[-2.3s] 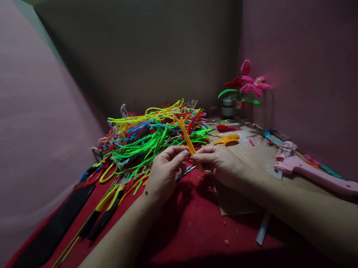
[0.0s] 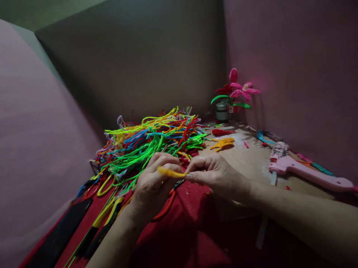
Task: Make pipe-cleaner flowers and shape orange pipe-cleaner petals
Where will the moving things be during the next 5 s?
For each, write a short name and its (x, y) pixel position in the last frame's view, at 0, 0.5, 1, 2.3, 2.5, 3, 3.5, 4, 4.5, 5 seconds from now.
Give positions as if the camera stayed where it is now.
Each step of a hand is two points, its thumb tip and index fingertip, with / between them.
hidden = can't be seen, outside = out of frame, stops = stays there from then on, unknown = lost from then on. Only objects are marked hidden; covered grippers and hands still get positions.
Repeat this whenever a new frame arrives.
orange pipe-cleaner petal: (173, 174) (184, 157) (186, 160) (191, 178) (188, 174) (185, 171) (187, 176) stops
left hand: (181, 175)/(185, 178) (186, 170)/(181, 178) (182, 171)/(185, 177) (187, 173)/(185, 177) (186, 170)/(183, 175) (185, 166)/(183, 169) (184, 170)/(183, 174) (185, 169)/(181, 171) (181, 166)/(179, 173) (184, 166)/(176, 174)
right hand: (186, 178)/(186, 182) (188, 175)/(187, 182) (190, 172)/(189, 178) (189, 179)/(192, 185) (188, 175)/(194, 183) (183, 176)/(187, 185) (186, 182)/(188, 187) (188, 186)/(187, 188) (187, 186)/(190, 187) (192, 183)/(192, 185)

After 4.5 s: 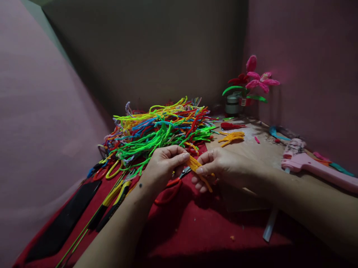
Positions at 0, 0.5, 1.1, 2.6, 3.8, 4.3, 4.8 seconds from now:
orange pipe-cleaner petal: (195, 165) (194, 164) (196, 169) (203, 150) (200, 152) (201, 152) (205, 166)
left hand: (191, 154)/(188, 161) (193, 155)/(185, 162) (195, 160)/(192, 164) (199, 174)/(211, 176) (196, 166)/(196, 171) (201, 170)/(206, 170) (202, 169)/(208, 157)
right hand: (195, 174)/(199, 175) (200, 173)/(200, 174) (196, 171)/(196, 180) (199, 156)/(200, 158) (198, 161)/(201, 164) (196, 162)/(203, 165) (198, 166)/(203, 169)

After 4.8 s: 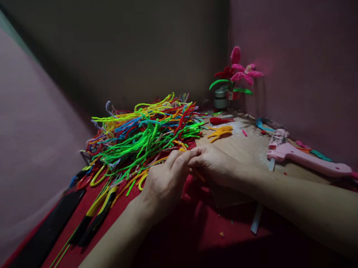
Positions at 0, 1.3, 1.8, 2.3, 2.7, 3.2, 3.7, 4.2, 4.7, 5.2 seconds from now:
orange pipe-cleaner petal: (191, 165) (186, 147) (188, 146) (189, 147) (186, 146) (180, 145) stops
left hand: (188, 169)/(194, 155) (190, 165)/(194, 164) (190, 170)/(188, 161) (189, 158)/(190, 164) (184, 155)/(185, 160) (180, 154)/(178, 155) (187, 158)/(185, 160) (186, 160)/(184, 160) (185, 159)/(183, 160) (183, 156)/(181, 155)
right hand: (184, 166)/(189, 168) (185, 151)/(185, 153) (186, 154)/(188, 152) (185, 153)/(188, 155) (186, 154)/(188, 158) (184, 153)/(188, 153) (186, 146)/(191, 148) (186, 151)/(188, 154) (185, 154)/(186, 157) (182, 149)/(187, 156)

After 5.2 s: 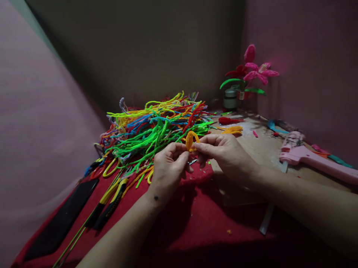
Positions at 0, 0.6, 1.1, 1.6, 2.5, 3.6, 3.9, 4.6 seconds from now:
orange pipe-cleaner petal: (191, 141) (198, 146) (200, 146) (197, 148) (196, 148) (196, 150) (194, 149) (192, 150)
left hand: (192, 152)/(190, 152) (195, 151)/(195, 149) (193, 156)/(197, 162) (199, 155)/(201, 160) (196, 156)/(192, 166) (196, 158)/(192, 167) (193, 157)/(191, 165) (193, 158)/(191, 168)
right hand: (193, 145)/(197, 153) (197, 139)/(201, 148) (200, 137)/(206, 144) (197, 143)/(201, 152) (198, 140)/(203, 146) (197, 143)/(203, 146) (196, 140)/(199, 146) (191, 147)/(195, 156)

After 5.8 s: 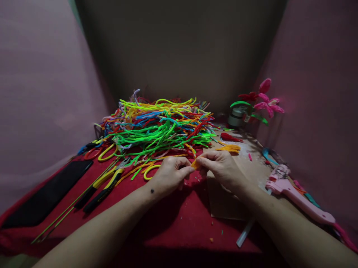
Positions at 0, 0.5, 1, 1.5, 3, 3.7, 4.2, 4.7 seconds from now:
orange pipe-cleaner petal: (195, 163) (198, 158) (200, 155) (202, 152) (203, 154) (207, 148) (188, 150) (189, 157)
left hand: (196, 168)/(191, 177) (196, 167)/(193, 175) (196, 168)/(194, 174) (192, 164)/(193, 165) (203, 173)/(200, 179) (205, 172)/(200, 180) (192, 154)/(193, 157) (196, 165)/(196, 167)
right hand: (197, 159)/(197, 168) (195, 160)/(199, 168) (194, 158)/(194, 168) (196, 156)/(195, 165) (198, 158)/(199, 166) (202, 151)/(204, 159) (194, 167)/(195, 176) (190, 174)/(195, 181)

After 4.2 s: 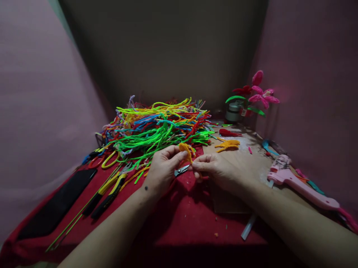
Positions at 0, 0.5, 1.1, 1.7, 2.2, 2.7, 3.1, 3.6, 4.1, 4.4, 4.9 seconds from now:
orange pipe-cleaner petal: (185, 150) (188, 156) (182, 150) (181, 149) (189, 155) (191, 155) (191, 153) (193, 153) (194, 155) (193, 157) (194, 163)
left hand: (189, 153)/(191, 155) (194, 163)/(195, 165) (193, 158)/(193, 161) (189, 154)/(189, 159) (198, 166)/(195, 159) (198, 164)/(197, 161) (197, 161)/(196, 161) (197, 163)/(196, 160) (197, 165)/(191, 154) (197, 167)/(193, 156) (193, 155)/(193, 161)
right hand: (193, 166)/(195, 174) (190, 172)/(195, 178) (190, 164)/(192, 173) (192, 158)/(193, 170) (195, 162)/(198, 168) (195, 160)/(199, 167) (194, 159)/(199, 168) (193, 163)/(198, 166) (194, 167)/(200, 169) (193, 167)/(200, 170) (193, 172)/(200, 175)

